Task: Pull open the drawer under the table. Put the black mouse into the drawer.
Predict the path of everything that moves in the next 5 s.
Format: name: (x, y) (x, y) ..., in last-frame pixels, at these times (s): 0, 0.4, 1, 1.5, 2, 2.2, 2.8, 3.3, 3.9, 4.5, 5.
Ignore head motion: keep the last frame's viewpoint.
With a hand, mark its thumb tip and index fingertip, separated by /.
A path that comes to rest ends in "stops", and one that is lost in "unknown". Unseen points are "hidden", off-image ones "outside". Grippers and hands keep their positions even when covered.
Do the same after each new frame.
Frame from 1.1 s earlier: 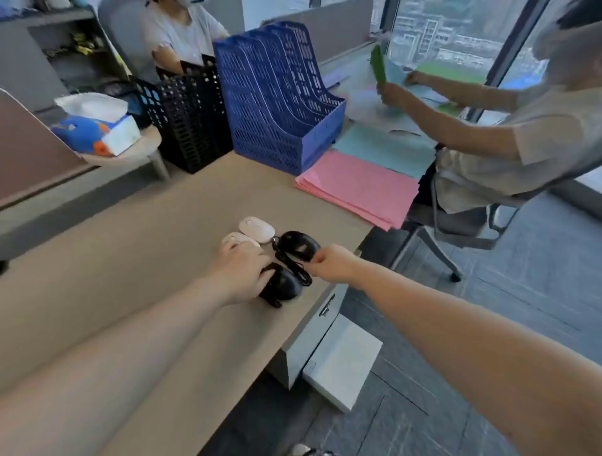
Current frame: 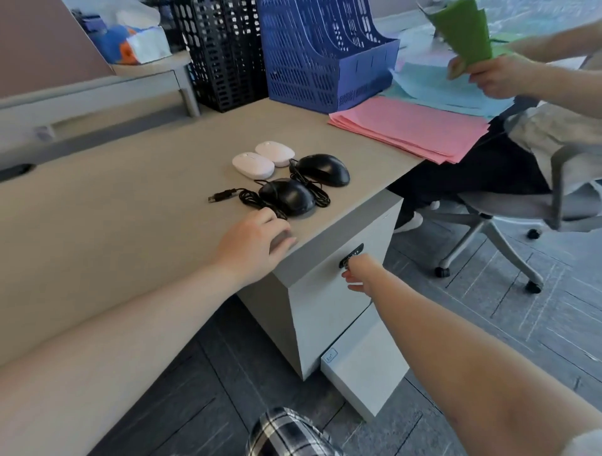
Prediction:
wooden drawer with gray front: (339, 268) (346, 271) (360, 290) (387, 321) stops
black wired mouse: (286, 197) (286, 197) (286, 197) (286, 197) (286, 197) (286, 197) (281, 192) (336, 211) (416, 287) (351, 283) (348, 285)
black wired mouse: (323, 170) (323, 170) (323, 170) (323, 170) (323, 170) (323, 170) (309, 172) (362, 198) (433, 262) (373, 270) (365, 265)
left hand: (295, 237)/(287, 235) (294, 236)/(286, 235) (294, 245)/(286, 238) (300, 258)/(291, 232) (312, 221)/(295, 194) (330, 218)/(295, 174) (288, 204)/(286, 189) (337, 228)/(341, 206) (421, 302)/(427, 273) (354, 294)/(359, 277) (373, 303)/(356, 277)
right hand: (351, 266)/(344, 269) (358, 271)/(352, 278) (370, 268)/(379, 283) (436, 303)/(437, 315) (389, 235)/(393, 244) (353, 187)/(359, 173) (306, 187)/(309, 160) (356, 217)/(360, 183) (431, 278)/(432, 252) (376, 283)/(373, 258) (366, 282)/(365, 258)

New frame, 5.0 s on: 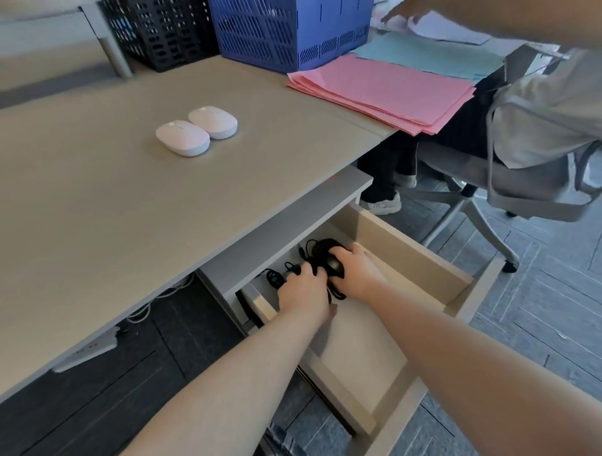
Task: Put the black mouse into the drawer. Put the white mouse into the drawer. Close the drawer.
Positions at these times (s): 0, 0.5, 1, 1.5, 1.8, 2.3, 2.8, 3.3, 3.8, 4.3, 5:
wooden drawer with gray front: (367, 334) (367, 334) (367, 334) (367, 334) (367, 334) (367, 334) (367, 334) (367, 334) (367, 334) (367, 334) (339, 295)
black wired mouse: (309, 281) (297, 289) stops
white wireless mouse: (182, 137) (182, 137) (182, 137) (188, 134) (188, 138) (243, 187) (358, 299) (359, 324) (362, 327) (354, 348) (354, 348)
white wireless mouse: (213, 122) (213, 122) (213, 122) (207, 116) (213, 119) (288, 176) (392, 276) (384, 312) (380, 307) (390, 332) (390, 332)
left hand: (336, 302)/(318, 272) (335, 213)/(327, 225) (197, 155)/(174, 133) (214, 135)/(168, 105) (220, 145)/(167, 109) (280, 202)/(226, 154) (378, 310)/(332, 260) (376, 341)/(347, 299) (384, 349)/(349, 290) (355, 264)/(343, 258) (266, 179)/(245, 154)
right hand: (331, 277)/(330, 248) (341, 193)/(348, 210) (236, 140)/(243, 125) (198, 118)/(214, 106) (204, 126)/(228, 115) (269, 188)/(297, 168) (375, 284)/(384, 259) (370, 322)/(379, 304) (370, 320)/(378, 292) (457, 292)/(459, 268) (393, 258)/(417, 233)

